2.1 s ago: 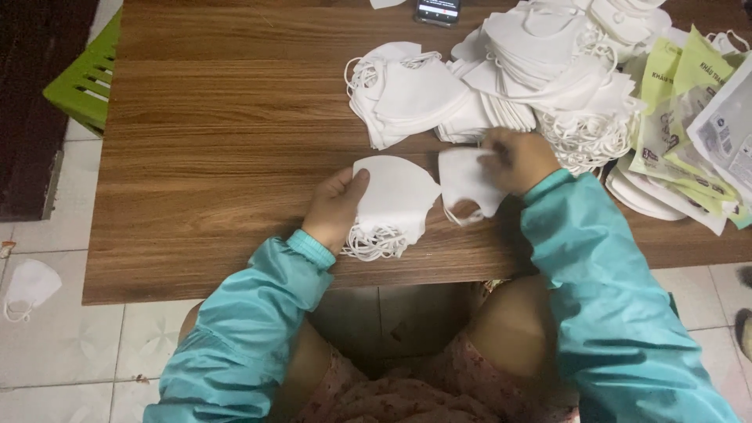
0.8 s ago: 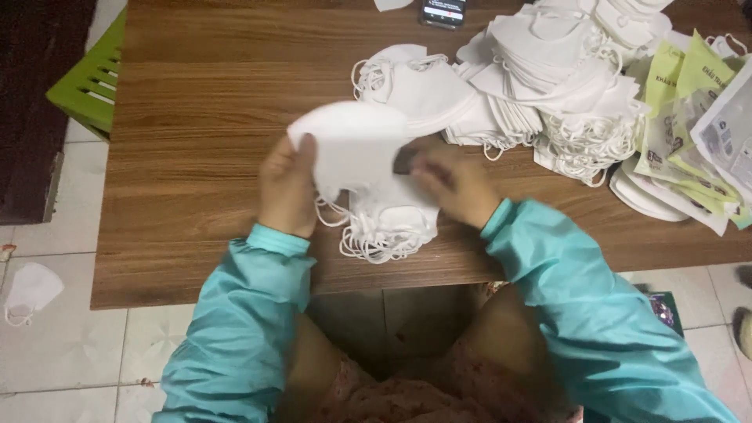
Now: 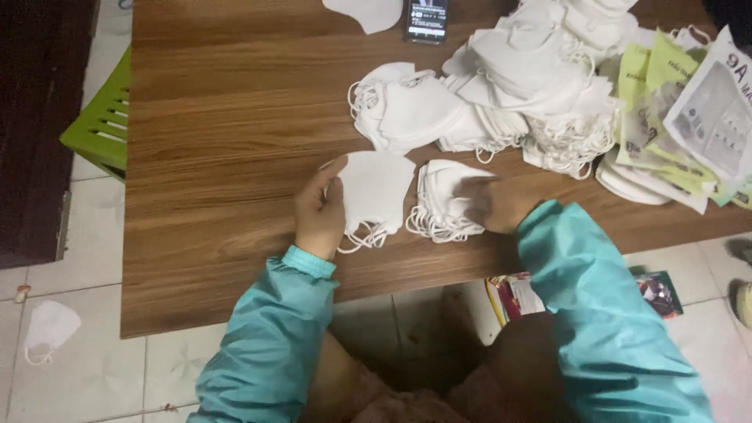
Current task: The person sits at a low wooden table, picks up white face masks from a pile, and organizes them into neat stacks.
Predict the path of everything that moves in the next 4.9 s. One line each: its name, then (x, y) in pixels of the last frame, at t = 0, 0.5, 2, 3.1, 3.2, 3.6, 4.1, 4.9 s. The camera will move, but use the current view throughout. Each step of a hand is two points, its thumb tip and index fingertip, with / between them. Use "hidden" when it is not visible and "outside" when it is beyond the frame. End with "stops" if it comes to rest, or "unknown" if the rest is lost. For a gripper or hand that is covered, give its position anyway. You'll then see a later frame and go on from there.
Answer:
bundle of white face masks: (374, 194) (363, 186) (420, 206) (412, 206) (415, 211) (437, 218) (414, 196) (402, 197)
stack of white face masks: (449, 200) (426, 209) (521, 198) stops
white face mask: (374, 188) (364, 181) (422, 200) hidden hidden hidden hidden hidden
white face mask: hidden hidden (482, 194) (473, 197) (455, 209) (442, 215) (414, 192) (404, 191)
white face mask: hidden hidden hidden hidden hidden hidden (467, 199) (481, 184)
left hand: (335, 180)/(345, 157) (339, 177)/(337, 149) (400, 181)/(394, 177) (397, 176)/(399, 175) (407, 179)/(408, 178) (414, 186)/(420, 184) (381, 175)/(384, 169) (378, 175)/(383, 168)
right hand: (461, 212)/(459, 197) (477, 163)/(501, 172) (485, 196)/(497, 166) (486, 174)/(492, 163) (468, 186)/(472, 176) (452, 193)/(457, 186) (476, 203)/(478, 174) (483, 173)/(496, 158)

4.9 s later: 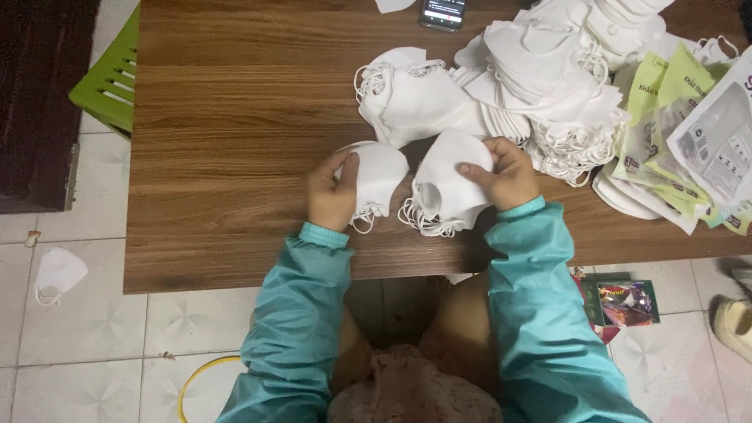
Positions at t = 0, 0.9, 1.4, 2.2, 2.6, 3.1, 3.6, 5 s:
bundle of white face masks: (374, 180) (399, 203) (383, 185) (385, 187) (384, 187) (380, 188) (403, 208) (389, 191)
white face mask: (455, 176) (405, 200) (384, 181) (386, 181) (386, 181) (381, 183) hidden hidden
white face mask: hidden hidden (443, 186) (443, 186) (447, 184) (441, 194) (411, 206) (390, 187)
left hand: (352, 157)/(358, 150) (386, 174)/(385, 168) (360, 161)/(359, 155) (359, 162)/(359, 156) (358, 163)/(360, 156) (360, 162)/(362, 142) (389, 178)/(386, 172) (363, 163)/(366, 160)
right hand: (458, 166)/(474, 152) (407, 194)/(415, 178) (444, 195)/(451, 167) (462, 175)/(457, 162) (463, 166)/(461, 158) (452, 160)/(455, 155) (422, 176)/(425, 170) (458, 160)/(463, 157)

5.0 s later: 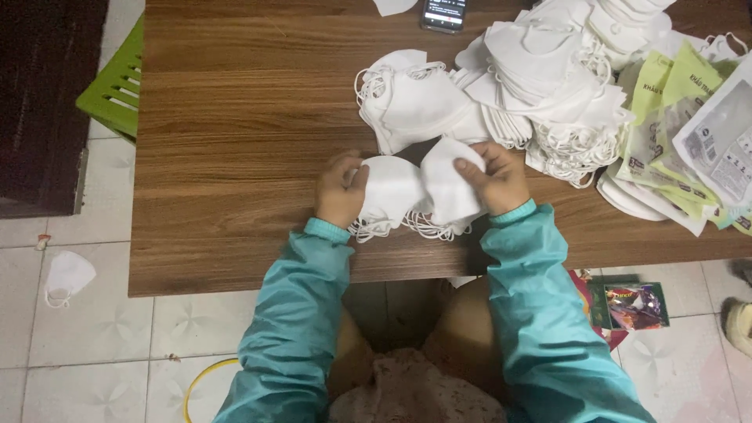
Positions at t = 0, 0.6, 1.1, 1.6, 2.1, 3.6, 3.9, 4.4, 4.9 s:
bundle of white face masks: (389, 193) (387, 199) (402, 208) (384, 185) (376, 182) (403, 207) (404, 206) (391, 191) (386, 185)
white face mask: (451, 180) (417, 203) (408, 208) (384, 179) (376, 175) hidden hidden hidden hidden
white face mask: hidden hidden hidden (441, 190) (441, 190) (409, 207) (407, 205) (392, 185) (387, 181)
left hand: (363, 164)/(366, 162) (375, 172)/(382, 165) (387, 182)/(393, 179) (354, 165)/(357, 157) (342, 160)/(349, 154) (392, 186)/(394, 173) (392, 188)/(394, 170) (367, 173)/(366, 155) (358, 167)/(356, 150)
right hand: (457, 161)/(462, 157) (420, 182)/(423, 179) (411, 190)/(417, 184) (443, 186)/(450, 166) (444, 193)/(456, 159) (411, 191)/(414, 182) (416, 186)/(419, 181) (446, 198)/(458, 169) (458, 190)/(459, 173)

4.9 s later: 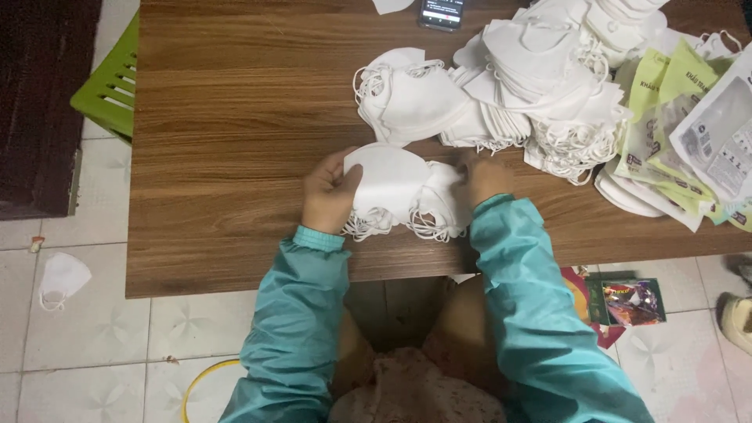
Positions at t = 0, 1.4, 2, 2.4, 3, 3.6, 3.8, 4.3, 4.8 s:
bundle of white face masks: (385, 184) (385, 187) (384, 187) (378, 189) (400, 211) (391, 197) (384, 188) stops
white face mask: (445, 194) (445, 194) (450, 189) (445, 181) (413, 214) (394, 195) (387, 183) stops
left hand: (357, 166)/(356, 149) (359, 168)/(358, 150) (360, 167)/(360, 152) (363, 169)/(363, 154) (386, 186)/(391, 173) (373, 181)/(376, 162) (359, 169)/(359, 150) stops
right hand: (459, 188)/(459, 172) (475, 184)/(472, 167) (462, 176)/(464, 164) (456, 160)/(459, 153) (409, 197)/(411, 191) (429, 176)/(435, 166) (454, 184)/(460, 158) (461, 174)/(463, 163) (467, 172)/(471, 162)

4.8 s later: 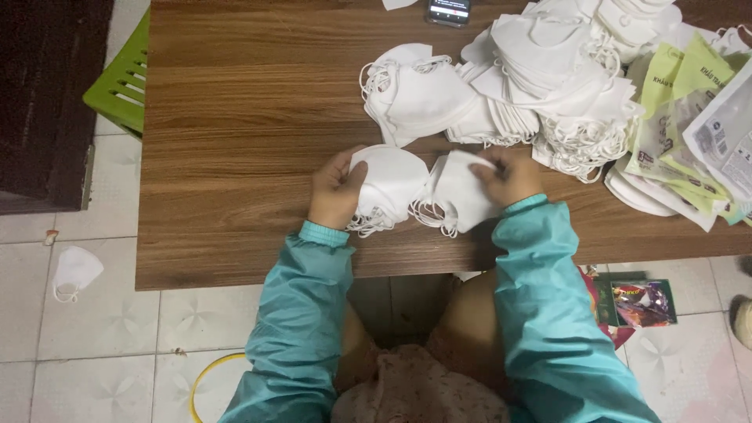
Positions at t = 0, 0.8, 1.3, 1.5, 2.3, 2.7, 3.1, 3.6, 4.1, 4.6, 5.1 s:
bundle of white face masks: (388, 184) (387, 185) (387, 184) (382, 185) (406, 206) (400, 198) (393, 188) (391, 189) (389, 188) (402, 205) (393, 185)
white face mask: (464, 188) (458, 190) (471, 154) (444, 184) (413, 206) (404, 197) (394, 183) (392, 183) (390, 184) hidden hidden
white face mask: hidden hidden hidden hidden hidden hidden (458, 190) (458, 190) (455, 189) (411, 203) (396, 179)
left hand: (364, 164)/(365, 148) (364, 165)/(366, 148) (364, 164)/(365, 148) (370, 166)/(371, 148) (402, 185)/(399, 166) (389, 177)/(386, 141) (374, 176)/(384, 164) (373, 173)/(379, 160) (378, 167)/(381, 162) (402, 185)/(397, 183) (371, 162)/(373, 162)
right hand: (474, 170)/(478, 160) (477, 186)/(477, 169) (483, 146)/(492, 129) (461, 169)/(464, 155) (415, 188)/(419, 178) (412, 195)/(418, 170) (458, 175)/(463, 159) (473, 184)/(476, 164) (457, 178)/(467, 166) (414, 192)/(424, 179) (462, 187)/(475, 162)

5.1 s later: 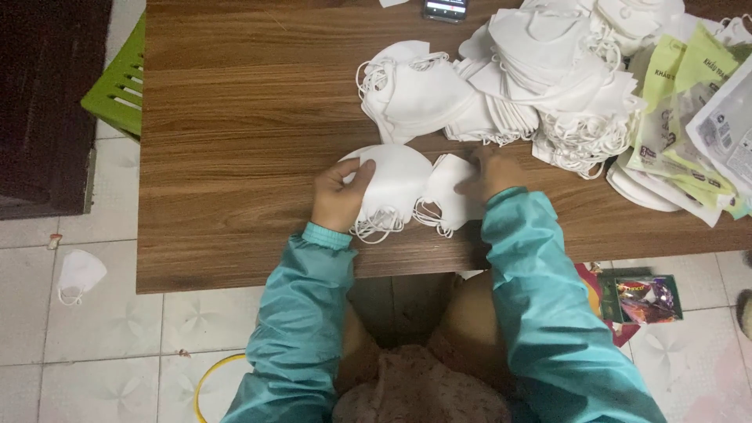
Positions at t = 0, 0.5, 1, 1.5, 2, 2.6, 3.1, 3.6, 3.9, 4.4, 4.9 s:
bundle of white face masks: (390, 186) (390, 186) (391, 186) (389, 185) (389, 187) (390, 188) (389, 188) (384, 185) (389, 205) (408, 211) (396, 185)
white face mask: (454, 188) (454, 188) (454, 188) (458, 174) (454, 181) (454, 181) (454, 186) (449, 190) (422, 208) (416, 213) (401, 179)
left hand: (368, 163)/(370, 163) (369, 165)/(371, 165) (368, 165)/(371, 166) (369, 164)/(370, 164) (369, 166)/(371, 165) (367, 166)/(370, 164) (368, 166)/(372, 166) (365, 163)/(370, 163) (387, 174)/(388, 176) (396, 183)/(398, 182) (374, 165)/(375, 164)
right hand: (460, 186)/(473, 160) (469, 180)/(471, 163) (477, 177)/(472, 160) (475, 157)/(475, 146) (467, 176)/(468, 157) (467, 178)/(473, 155) (471, 169)/(473, 162) (468, 155)/(465, 150) (427, 179)/(430, 172) (416, 184)/(419, 177) (472, 176)/(474, 158)

